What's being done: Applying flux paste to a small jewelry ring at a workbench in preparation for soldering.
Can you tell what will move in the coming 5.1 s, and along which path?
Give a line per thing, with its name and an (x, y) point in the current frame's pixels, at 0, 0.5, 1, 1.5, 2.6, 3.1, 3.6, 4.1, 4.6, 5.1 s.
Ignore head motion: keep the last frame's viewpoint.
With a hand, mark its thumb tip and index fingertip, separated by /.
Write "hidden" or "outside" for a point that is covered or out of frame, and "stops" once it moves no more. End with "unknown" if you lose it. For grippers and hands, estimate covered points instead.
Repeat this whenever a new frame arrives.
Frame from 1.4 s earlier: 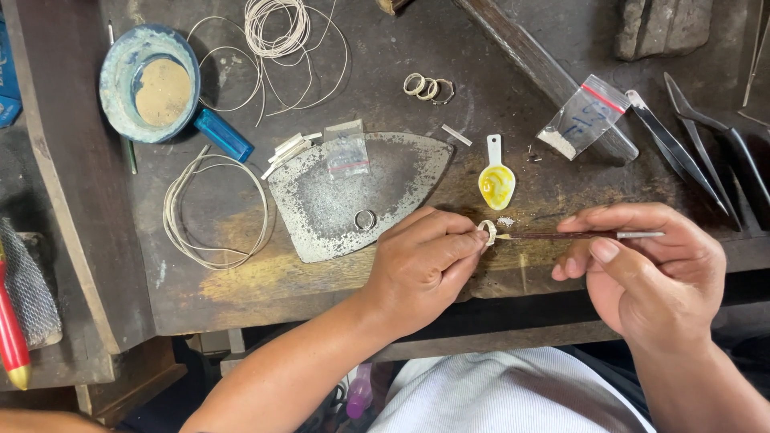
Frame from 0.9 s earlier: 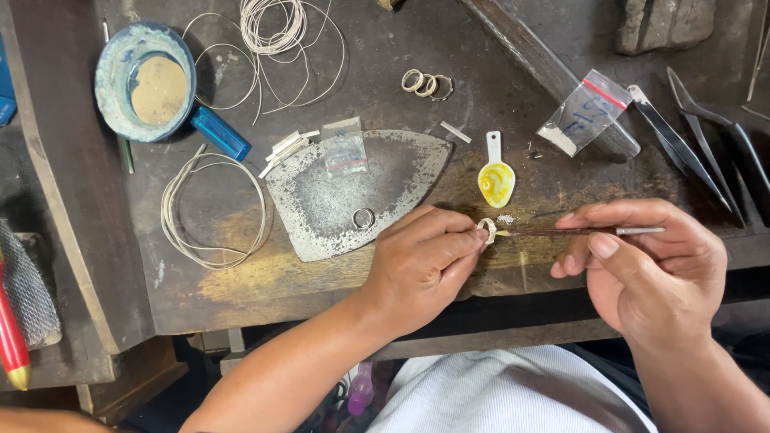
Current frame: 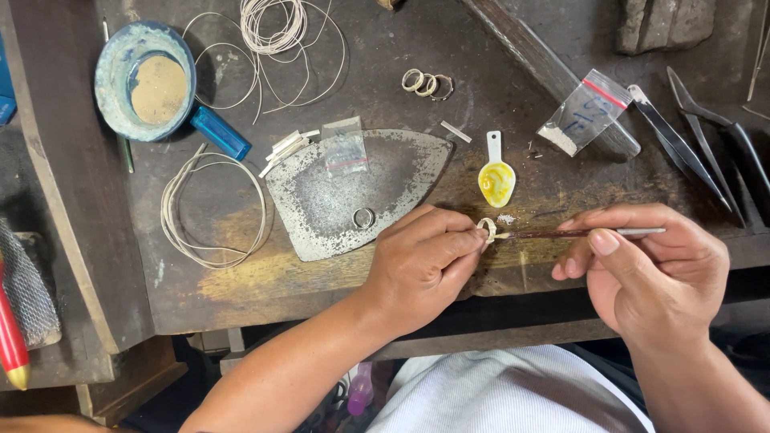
right hand: (594, 234)/(588, 224) (599, 231)/(591, 227) (596, 227)/(593, 228) (598, 226)/(594, 226) (601, 230)/(598, 228) (600, 226)/(597, 227) (600, 228)/(597, 229) (598, 231)/(596, 232) (605, 229)/(595, 233) (602, 225)/(593, 242)

